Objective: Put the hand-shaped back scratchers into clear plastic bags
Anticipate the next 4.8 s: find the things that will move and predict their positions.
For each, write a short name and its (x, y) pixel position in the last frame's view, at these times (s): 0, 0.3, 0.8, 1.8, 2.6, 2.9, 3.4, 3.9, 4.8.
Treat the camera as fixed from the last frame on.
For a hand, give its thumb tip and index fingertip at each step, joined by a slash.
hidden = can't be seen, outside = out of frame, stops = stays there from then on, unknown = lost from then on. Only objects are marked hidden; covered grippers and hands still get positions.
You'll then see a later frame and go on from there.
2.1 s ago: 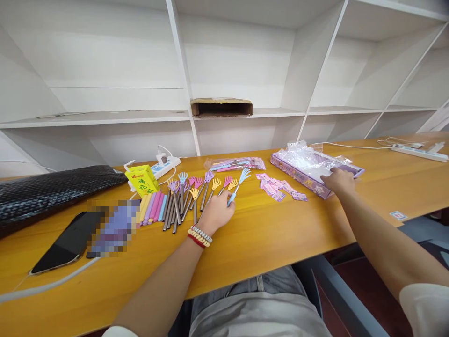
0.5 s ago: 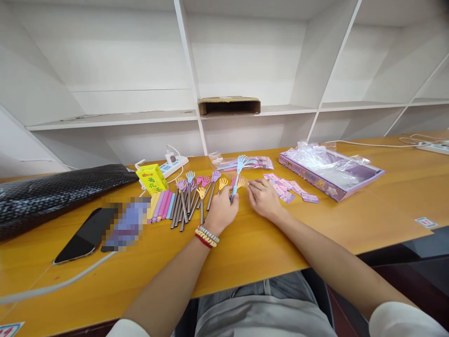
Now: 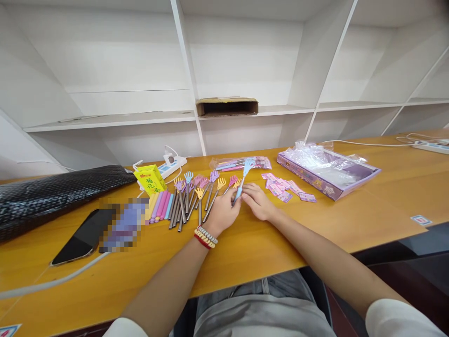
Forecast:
light blue hand-shaped back scratcher: (242, 181) (250, 185) (262, 176) (253, 184) (255, 182) (259, 184) (249, 189) stops
clear plastic bag: (228, 184) (226, 187) (226, 188) (226, 187) (228, 176) (225, 172) (205, 166) (196, 167) (203, 170)
left hand: (241, 199)/(241, 191) (246, 201)/(249, 193) (248, 214)/(251, 203) (248, 215)/(251, 211) (243, 202)/(240, 206) (243, 197)/(234, 189) (237, 190)/(236, 190) (228, 185)/(228, 186) (235, 187)/(232, 187)
right hand: (242, 196)/(235, 196) (249, 185)/(245, 193) (261, 178)/(263, 188) (251, 202)/(258, 198) (253, 198)/(259, 195) (249, 201)/(259, 194) (246, 201)/(255, 199) (250, 192)/(258, 202) (249, 193)/(258, 200)

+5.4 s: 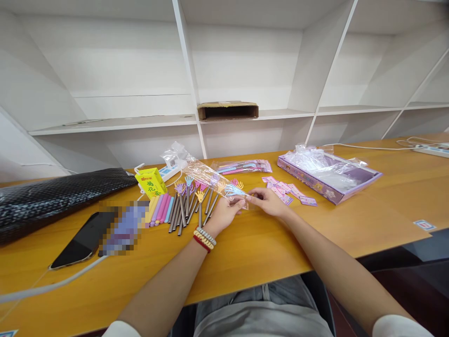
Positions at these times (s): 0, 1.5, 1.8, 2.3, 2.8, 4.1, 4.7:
light blue hand-shaped back scratcher: (245, 195) (234, 190) (229, 190) (226, 191) (228, 193) (235, 189) (230, 188)
clear plastic bag: (207, 175) (210, 179) (210, 178) (215, 178) (220, 183) (230, 182) (227, 183)
left hand: (247, 202)/(248, 201) (240, 195)/(239, 192) (232, 190)/(231, 191) (231, 189)/(230, 190) (231, 189)/(231, 192) (247, 203)/(246, 204) (243, 198)/(241, 203)
right hand: (248, 198)/(246, 199) (245, 201)/(245, 193) (249, 212)/(244, 200) (248, 218)/(241, 201) (249, 225)/(240, 198) (247, 222)/(246, 207) (246, 212)/(247, 201)

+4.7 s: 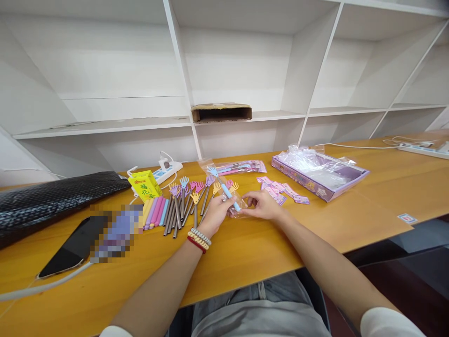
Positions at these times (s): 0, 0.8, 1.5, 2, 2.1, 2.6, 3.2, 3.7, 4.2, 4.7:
light blue hand-shaped back scratcher: (224, 189) (230, 187) (228, 185) (216, 182) (216, 182) (219, 182) (227, 182) (229, 183) (241, 184) (240, 185)
clear plastic bag: (222, 184) (229, 183) (226, 181) (213, 178) (213, 178) (215, 175) (223, 175) (226, 175) (240, 175) (238, 178)
left hand: (237, 198)/(236, 204) (242, 202)/(241, 203) (240, 200)/(240, 202) (230, 193)/(230, 193) (231, 193)/(230, 193) (236, 196)/(234, 196) (240, 200)/(240, 201) (244, 204)/(242, 202) (246, 208)/(248, 205) (244, 206)/(242, 206)
right hand: (241, 212)/(242, 202) (239, 214)/(247, 207) (239, 213)/(249, 209) (240, 217)/(238, 203) (240, 215)/(237, 204) (239, 210)/(242, 208) (242, 206)/(244, 206) (242, 203)/(246, 200) (240, 207)/(240, 215) (241, 205)/(245, 217)

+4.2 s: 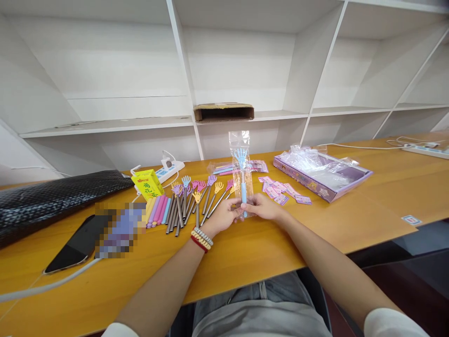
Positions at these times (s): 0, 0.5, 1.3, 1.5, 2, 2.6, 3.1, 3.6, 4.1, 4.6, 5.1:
left hand: (248, 208)/(250, 205) (246, 206)/(244, 206) (241, 202)/(241, 208) (240, 203)/(241, 209) (242, 201)/(245, 205) (242, 202)/(240, 208) (239, 202)/(236, 208) (238, 203)/(239, 208) (238, 203)/(237, 210) (239, 206)/(239, 212) (241, 205)/(238, 215)
right hand: (242, 207)/(241, 214) (243, 204)/(247, 217) (242, 206)/(249, 216) (242, 205)/(246, 215) (244, 203)/(251, 212) (242, 204)/(251, 213) (242, 205)/(251, 213) (241, 208)/(246, 217) (241, 206)/(252, 215) (241, 209)/(249, 217) (242, 210)/(252, 217)

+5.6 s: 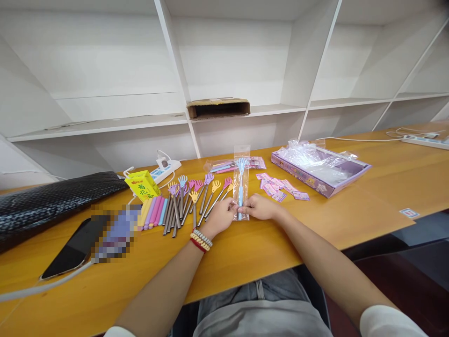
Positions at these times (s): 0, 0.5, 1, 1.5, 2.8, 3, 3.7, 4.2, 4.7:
light blue hand-shaped back scratcher: (241, 188) (237, 191) (237, 189) (231, 189) (238, 194) (238, 194) (252, 207) (249, 193) (243, 193)
clear plastic bag: (241, 183) (235, 186) (236, 185) (228, 184) (238, 190) (238, 190) (254, 204) (252, 190) (246, 190)
small pink label card: hidden hidden hidden hidden (264, 185) (264, 185) (268, 172) (274, 172) (272, 185)
left hand: (237, 206)/(237, 210) (239, 204)/(235, 190) (243, 201)/(235, 190) (246, 203)/(247, 205) (248, 211)/(245, 195) (248, 211)/(244, 193) (253, 226)/(257, 213) (242, 205)/(241, 200) (238, 204)/(237, 199)
right hand: (239, 212)/(253, 216) (240, 202)/(247, 209) (243, 198)/(246, 206) (242, 202)/(245, 208) (265, 190)/(266, 185) (268, 191)/(266, 184) (266, 173)/(269, 171) (278, 170)/(275, 170) (269, 187)/(277, 184)

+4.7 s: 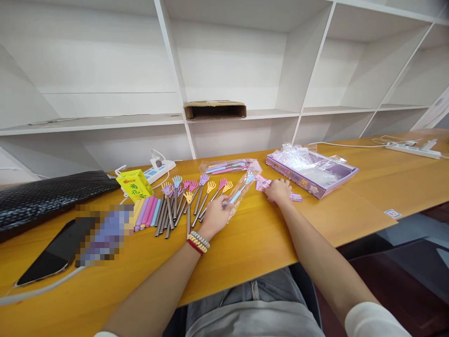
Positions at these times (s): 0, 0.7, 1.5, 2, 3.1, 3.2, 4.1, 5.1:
light blue hand-shaped back scratcher: (238, 194) (241, 196) (245, 198) (245, 197) (247, 198) (247, 197) (246, 197) (242, 193)
clear plastic bag: (241, 191) (243, 193) (248, 195) (248, 194) (250, 195) (250, 194) (249, 194) (245, 190)
small pink label card: (266, 186) (264, 178) (272, 174) (277, 172) stops
right hand: (264, 189)/(271, 186) (261, 178)/(262, 181) (271, 174)/(274, 178) (277, 171)/(278, 175) (272, 173)/(271, 178) unknown

